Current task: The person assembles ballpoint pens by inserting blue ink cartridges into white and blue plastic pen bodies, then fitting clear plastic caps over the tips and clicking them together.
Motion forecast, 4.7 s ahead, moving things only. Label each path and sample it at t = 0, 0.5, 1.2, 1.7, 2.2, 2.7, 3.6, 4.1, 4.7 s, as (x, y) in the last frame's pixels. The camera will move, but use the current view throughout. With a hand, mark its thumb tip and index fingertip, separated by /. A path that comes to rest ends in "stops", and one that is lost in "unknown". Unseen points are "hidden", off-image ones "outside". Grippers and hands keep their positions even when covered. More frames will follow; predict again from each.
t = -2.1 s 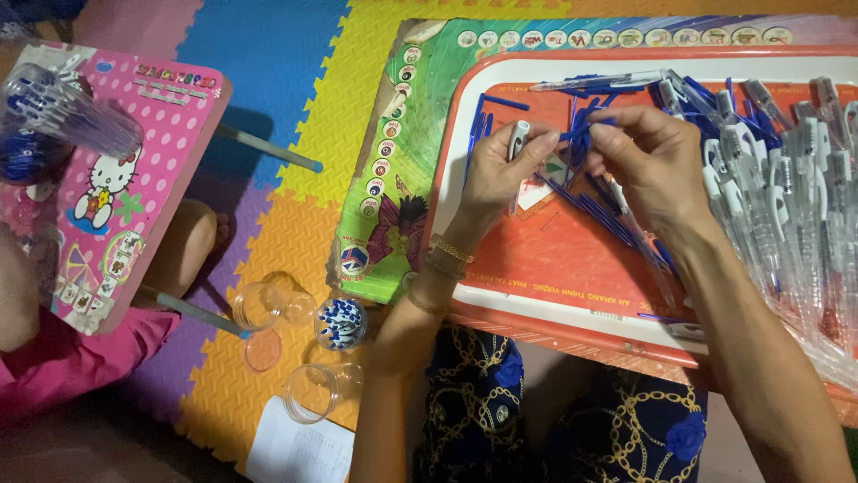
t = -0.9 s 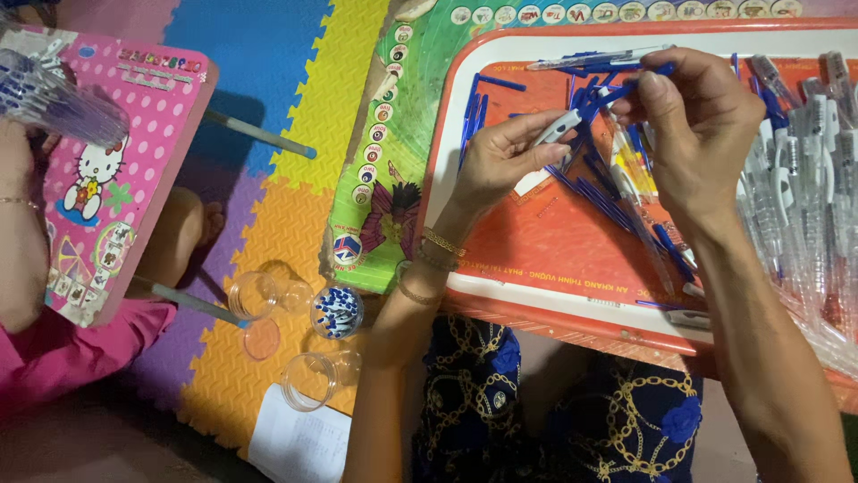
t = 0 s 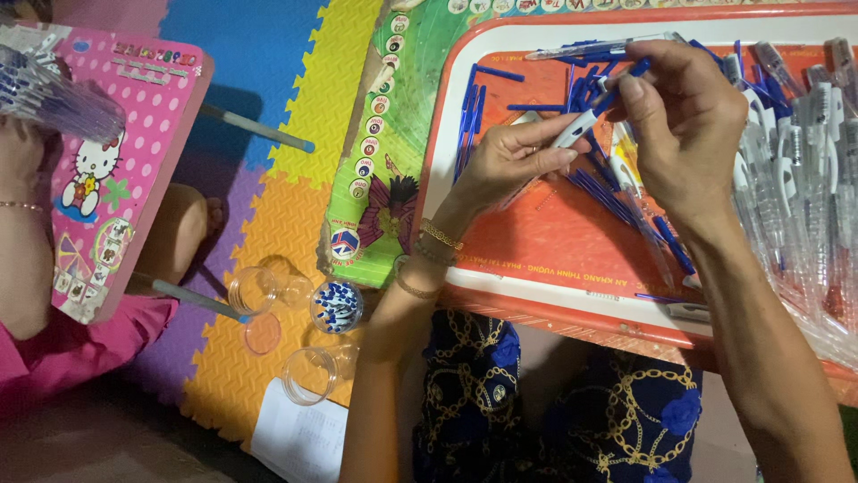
clear pen barrel with white clip: (547, 158) (577, 128) (578, 145) (584, 147) (585, 154) (573, 155) (582, 160) (570, 158) (581, 161)
blue plastic pen plunger: (619, 87) (657, 36) (590, 121) (594, 130) (595, 137) (584, 135) (591, 143) (581, 140) (592, 145)
left hand: (569, 156)/(580, 115) (598, 96)/(623, 71) (592, 104)/(615, 73) (596, 115)/(619, 88) (598, 118)/(621, 95) (591, 115)/(614, 89) (598, 125)/(620, 103) (589, 120)/(609, 102) (598, 127)/(620, 110)
right hand: (631, 74)/(633, 49) (657, 30)/(675, 3) (627, 68)/(617, 51) (637, 57)/(625, 63) (631, 63)/(634, 50) (617, 78)/(629, 95) (625, 68)/(636, 66) (616, 76)/(616, 91) (622, 69)/(639, 63)

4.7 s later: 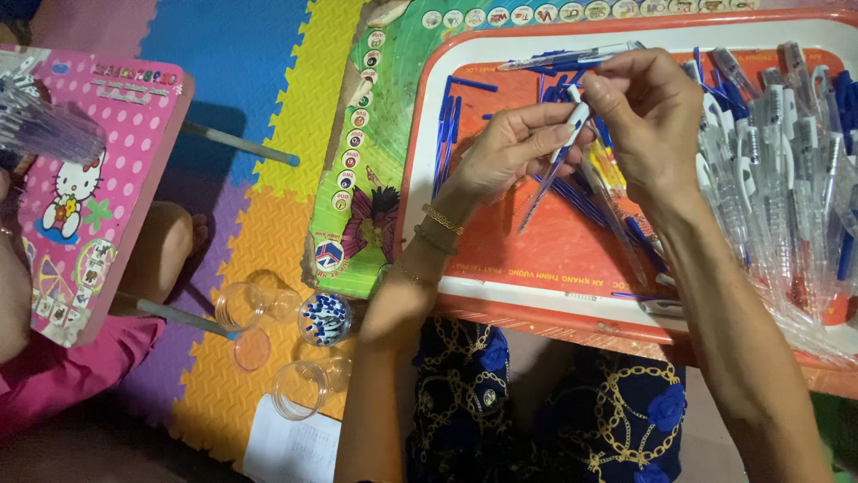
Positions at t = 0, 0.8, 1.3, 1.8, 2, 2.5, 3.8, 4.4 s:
clear pen barrel with white clip: (554, 166) (532, 127) (541, 144) (532, 137) (538, 146) (546, 162) stops
blue plastic pen plunger: (563, 150) (529, 72) (534, 101) (530, 101) (542, 121) (559, 143) stops
left hand: (568, 133)/(588, 116) (526, 88)/(518, 32) (534, 92)/(537, 53) (528, 88)/(531, 46) (544, 105)/(556, 66) (566, 134)/(575, 86) (558, 135)/(576, 95) (558, 133)/(574, 95)
right hand: (585, 77)/(602, 71) (547, 106)/(567, 80) (554, 107)/(551, 97) (524, 147)/(550, 117) (570, 91)/(579, 86) (584, 85)/(580, 99) (601, 75)/(598, 92) (593, 82)/(593, 88)

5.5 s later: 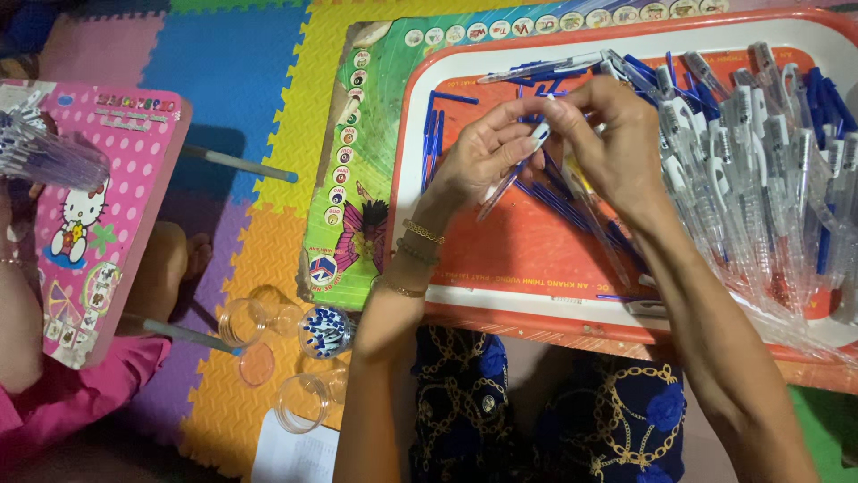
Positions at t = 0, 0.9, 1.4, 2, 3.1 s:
clear pen barrel with white clip: (513, 172) (527, 175) (529, 175) (535, 178) (536, 177)
blue plastic pen plunger: (530, 150) (597, 103) (596, 104) (594, 111) (590, 116)
left hand: (533, 143)/(546, 104) (541, 155)/(563, 121) (546, 156)/(567, 121) (549, 159)/(570, 122) (552, 160)/(572, 120)
right hand: (546, 102)/(557, 119) (621, 45)/(631, 68) (613, 47)/(633, 75) (587, 63)/(629, 88) (586, 67)/(625, 89)

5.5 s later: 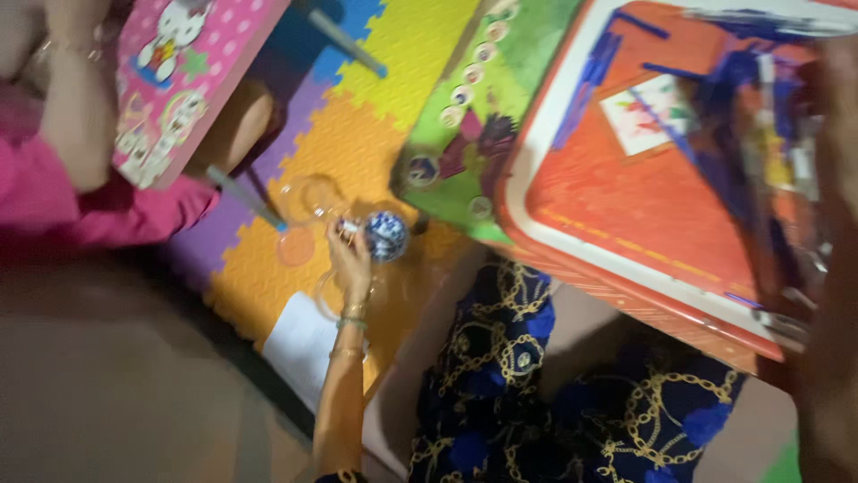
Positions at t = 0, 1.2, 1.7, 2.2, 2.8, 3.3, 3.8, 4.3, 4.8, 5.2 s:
thin blue ink cartridge: (670, 138) (670, 138) (665, 142) (734, 83) (745, 96) (756, 91) (712, 70) (728, 38) (758, 151) (731, 136)
clear pen barrel with white clip: (769, 232) (769, 232) (769, 232) (769, 232) (769, 232) (769, 232) (773, 239) (753, 198) (775, 173) (766, 112)
left hand: (361, 227)/(341, 215) (636, 153)/(639, 164) (636, 162)/(645, 158) (641, 161)/(653, 146) (651, 155)/(659, 144) (710, 157)/(709, 152) (710, 126)/(712, 119) (734, 108)/(733, 94) (778, 134)/(805, 90) (757, 70)/(791, 18)
right hand: (832, 49)/(815, 71) (712, 147)/(704, 158) (678, 169)/(681, 161) (687, 136)/(696, 127) (699, 120)/(707, 112) (733, 103)/(726, 135) (755, 205)/(765, 197) (735, 201)/(760, 186) (745, 172)/(783, 176) (801, 160)/(793, 155)

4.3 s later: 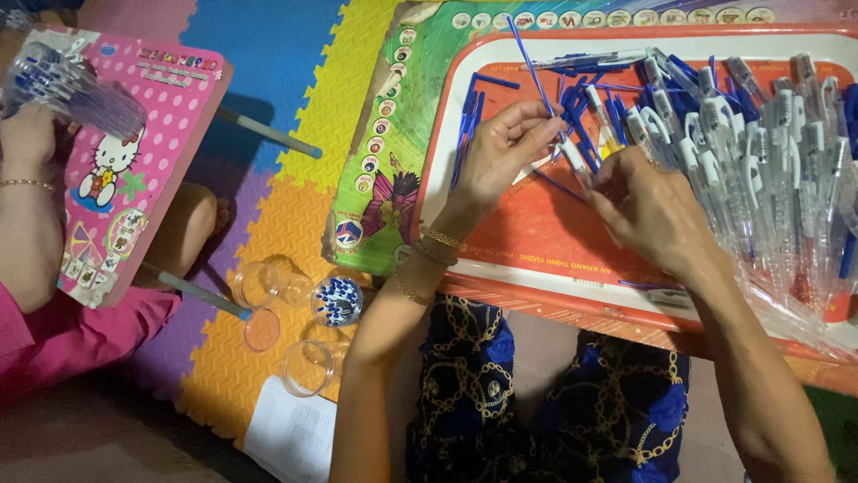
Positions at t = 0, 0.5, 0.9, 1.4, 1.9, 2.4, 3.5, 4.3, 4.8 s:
thin blue ink cartridge: (535, 78) (588, 155) (569, 147) (534, 156) (534, 175) (546, 183) (545, 194) (549, 199) (542, 196)
clear pen barrel with white clip: (594, 192) (592, 170) (569, 127) (536, 131) (544, 148) (559, 160) (563, 174) (564, 176) (555, 170)
blue plastic pen plunger: hidden hidden hidden hidden (610, 127) (623, 111) (632, 109) (607, 124) (564, 155)
left hand: (556, 127)/(557, 116) (590, 140)/(597, 104) (565, 96)/(573, 56) (542, 92)/(552, 55) (563, 122)/(575, 90) (572, 133)/(589, 113) (579, 149)/(603, 140) (578, 149)/(600, 136) (567, 141)/(586, 123)
right hand: (595, 196)/(607, 180) (590, 172)/(617, 169) (631, 153)/(628, 150) (577, 155)/(597, 161) (607, 132)/(613, 127) (634, 98)/(649, 76) (641, 92)/(645, 79) (610, 107)/(626, 93) (597, 118)/(595, 125)

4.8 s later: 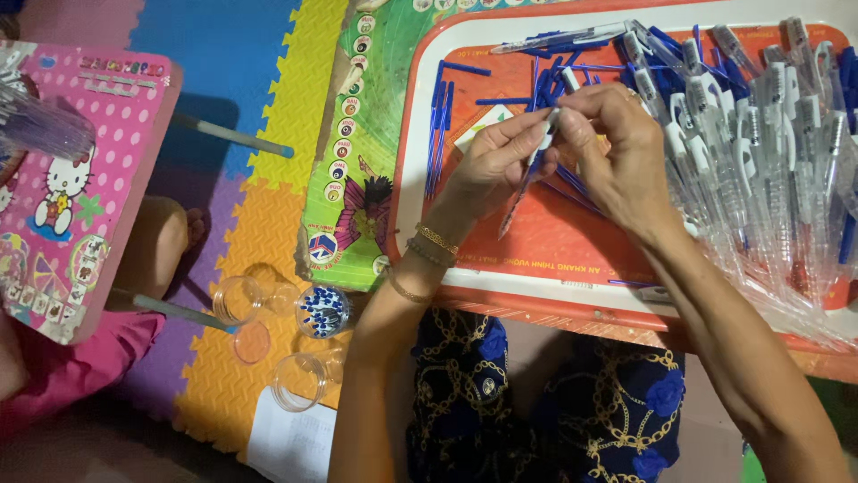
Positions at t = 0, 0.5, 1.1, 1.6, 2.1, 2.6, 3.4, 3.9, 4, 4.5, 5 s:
clear pen barrel with white clip: (528, 174) (341, 154) (278, 321) (295, 308) (276, 312) (290, 314) hidden hidden hidden hidden hidden
blue plastic pen plunger: (539, 152) (337, 147) hidden hidden hidden hidden hidden hidden hidden hidden hidden
thin blue ink cartridge: hidden hidden hidden hidden hidden hidden hidden hidden (604, 85) (614, 80) (632, 73)
left hand: (542, 134)/(561, 112) (348, 141)/(337, 101) (279, 313)/(262, 308) (296, 305)/(279, 298) (271, 307)/(261, 303) (291, 310)/(255, 307) (313, 293)/(301, 280) (547, 135)/(561, 127) (577, 117)/(575, 127) (570, 120)/(592, 99) (570, 125)/(594, 111)
right hand: (570, 114)/(569, 119) (595, 81)/(578, 81) (621, 82)/(609, 102) (588, 146)/(587, 139) (594, 121)/(596, 127) unknown

